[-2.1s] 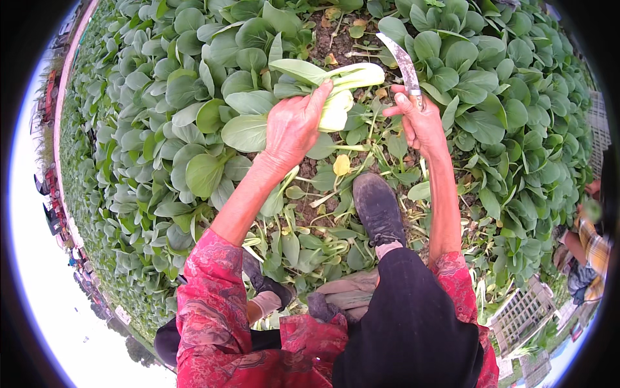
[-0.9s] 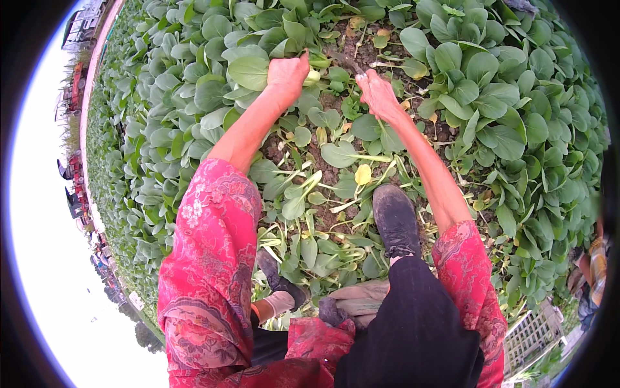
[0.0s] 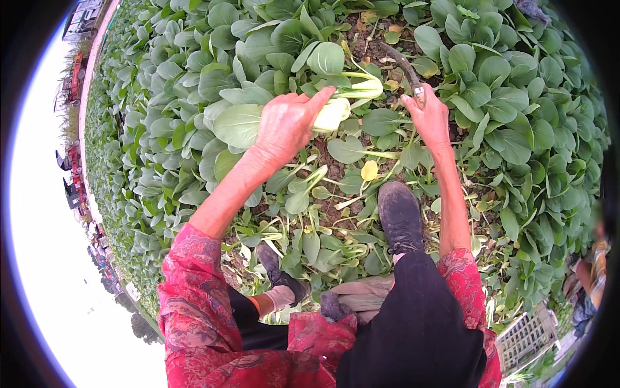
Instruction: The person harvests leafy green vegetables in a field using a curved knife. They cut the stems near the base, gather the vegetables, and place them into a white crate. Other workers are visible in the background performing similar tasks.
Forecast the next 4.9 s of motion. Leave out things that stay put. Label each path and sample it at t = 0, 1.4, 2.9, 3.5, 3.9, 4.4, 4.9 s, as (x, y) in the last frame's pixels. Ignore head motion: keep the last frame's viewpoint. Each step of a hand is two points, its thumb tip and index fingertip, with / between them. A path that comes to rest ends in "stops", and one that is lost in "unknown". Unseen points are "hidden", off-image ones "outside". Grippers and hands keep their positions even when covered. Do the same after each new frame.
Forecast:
curved knife with wooden handle: (408, 70) (395, 82) (386, 76) (403, 70) (347, 56) (337, 53) (343, 65)
bunch of bok choy: (310, 109) (343, 116) (332, 125) (365, 91) (288, 76) (284, 82) (283, 95)
left hand: (316, 120)/(332, 88) (341, 129)/(346, 88) (350, 145)/(317, 96) (358, 104)/(352, 53) (282, 75)/(292, 52) (276, 84)/(288, 61) (277, 95)/(288, 72)
right hand: (401, 99)/(411, 94) (385, 114)/(388, 120) (372, 129)/(374, 99) (407, 94)/(398, 108) (354, 73)/(364, 78) (341, 62)/(351, 75) (346, 77)/(357, 87)

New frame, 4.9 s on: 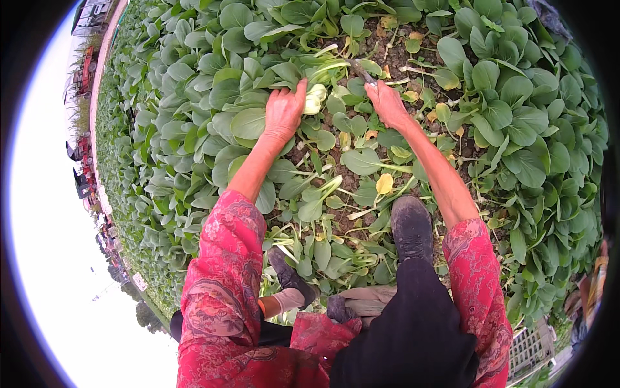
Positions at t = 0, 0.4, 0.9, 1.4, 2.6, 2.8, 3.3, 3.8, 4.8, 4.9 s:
curved knife with wooden handle: (361, 72) (355, 73) (360, 74) (361, 85) (392, 172) (368, 165) (206, 314) (191, 347) (217, 300) (220, 313)
bunch of bok choy: (298, 101) (298, 101) (298, 101) (302, 101) (337, 273) (296, 286) (258, 340) (263, 346) (285, 328) (284, 327)
left hand: (292, 101)/(304, 78) (292, 101)/(303, 79) (290, 100)/(303, 77) (292, 105)/(302, 83) (343, 306)/(327, 245) (310, 305)/(272, 255) (270, 351)/(238, 326) (264, 361)/(253, 327) (277, 343)/(276, 311) (276, 341)/(277, 310)
right hand: (364, 84)/(374, 95) (353, 83)/(368, 86) (360, 83)/(372, 91) (360, 91)/(373, 94) (388, 246)/(385, 192) (392, 220)/(386, 177) (283, 353)/(245, 316) (246, 377)/(228, 345) (251, 312)/(241, 299) (263, 333)/(245, 310)

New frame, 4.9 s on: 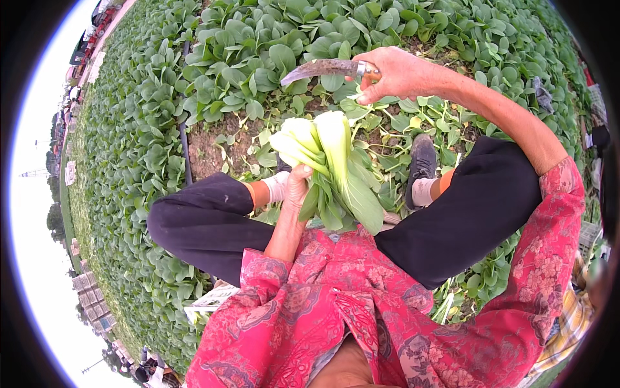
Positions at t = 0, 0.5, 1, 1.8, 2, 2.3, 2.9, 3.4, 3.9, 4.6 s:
curved knife with wooden handle: (335, 67) (313, 83) (338, 83) (301, 89) (308, 85) (298, 96) (277, 76) (224, 112) (244, 141) (324, 108)
bunch of bok choy: (325, 157) (326, 162) (327, 165) (315, 161) (327, 168) (330, 167) (306, 148) (270, 169) (269, 175) (171, 256)
left hand: (309, 167)/(322, 142) (313, 174)/(325, 147) (321, 177)/(316, 146) (319, 185)/(303, 151) (330, 186)/(315, 150) (334, 182)/(315, 148) (318, 168)/(294, 140) (279, 191)/(245, 155) (276, 195)/(253, 164) (190, 286)/(153, 271)
right hand: (369, 100)/(359, 80) (353, 118)/(351, 112) (372, 90)/(366, 87) (333, 119)/(340, 113) (337, 116)/(330, 109) (343, 110)/(320, 90) (304, 123)/(300, 102) (260, 142)/(253, 113) (283, 115)/(253, 113) (347, 99)/(339, 87)

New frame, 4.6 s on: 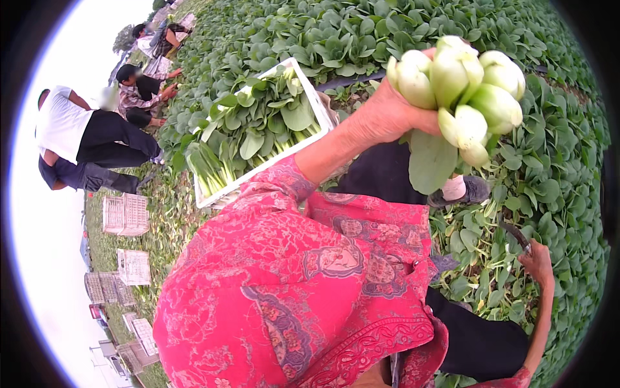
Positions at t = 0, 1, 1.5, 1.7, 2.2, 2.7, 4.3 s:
curved knife with wooden handle: (517, 236) (523, 222) (520, 216) (518, 214) (513, 210) (515, 215) (523, 205)
bunch of bok choy: (455, 97) (243, 164) (241, 158) (240, 160) (240, 155) stops
left hand: (451, 138)/(456, 76) (240, 169)/(248, 164) (230, 164)/(239, 162) (228, 171)/(242, 170) (230, 166)/(218, 157) (222, 171)/(211, 164) (232, 168)/(222, 167)
right hand: (522, 257)/(531, 252) (532, 242)/(536, 225) (529, 236)/(531, 228) (528, 237)/(529, 224) (523, 230)/(524, 216) (523, 233)/(525, 226) (533, 223)/(534, 212)

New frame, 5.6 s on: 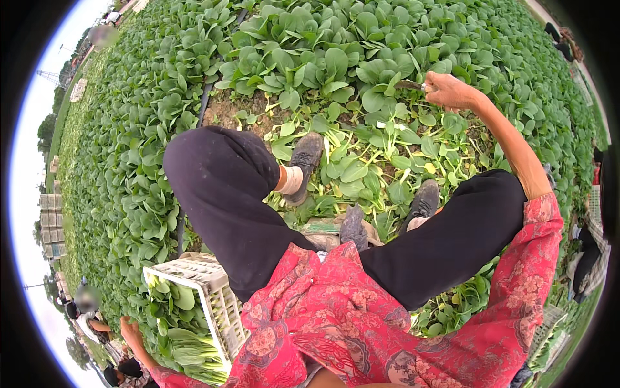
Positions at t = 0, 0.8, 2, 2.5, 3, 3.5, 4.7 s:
curved knife with wooden handle: (412, 85) (443, 113) (474, 127) (468, 130) (463, 132) (426, 111) (461, 116)
bunch of bok choy: hidden hidden (450, 133) (443, 140) (440, 126) (394, 91) (426, 101)
left hand: (131, 321)/(126, 316) (427, 104)/(433, 107) (440, 135)/(445, 127) (432, 148)/(446, 126) (436, 131)/(437, 128) (386, 92)/(402, 87) (425, 107)/(428, 104)
right hand: (429, 96)/(434, 91) (441, 124)/(446, 125) (458, 139)/(456, 138) (452, 143)/(450, 142) (452, 141)/(451, 145) (428, 118)/(428, 126) (444, 123)/(450, 115)

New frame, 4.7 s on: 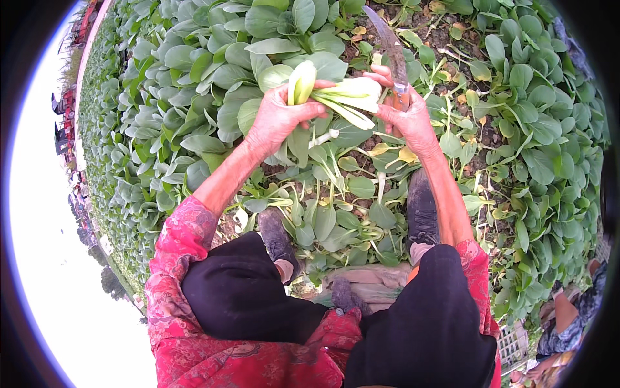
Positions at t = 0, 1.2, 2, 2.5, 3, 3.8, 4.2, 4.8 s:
curved knife with wooden handle: (395, 58) (435, 56) (312, 100) (316, 121) (364, 69) (358, 53) (333, 81) (307, 85)
bunch of bok choy: (320, 93) (371, 122) (265, 129) (258, 151) (291, 150) (316, 129) (308, 128) (254, 110)
left hand: (324, 108)/(329, 88) (391, 162)/(395, 129) (259, 141)/(262, 113) (259, 159)/(258, 137) (290, 179)/(291, 157) (330, 155)/(312, 105) (319, 151)/(308, 124) (248, 110)/(257, 76)
right hand: (374, 104)/(376, 70) (386, 130)/(389, 90) (325, 111)/(336, 114) (321, 129)/(334, 126) (348, 125)/(343, 98) (329, 117)/(334, 91) (332, 121)/(348, 107) (324, 104)/(333, 101)

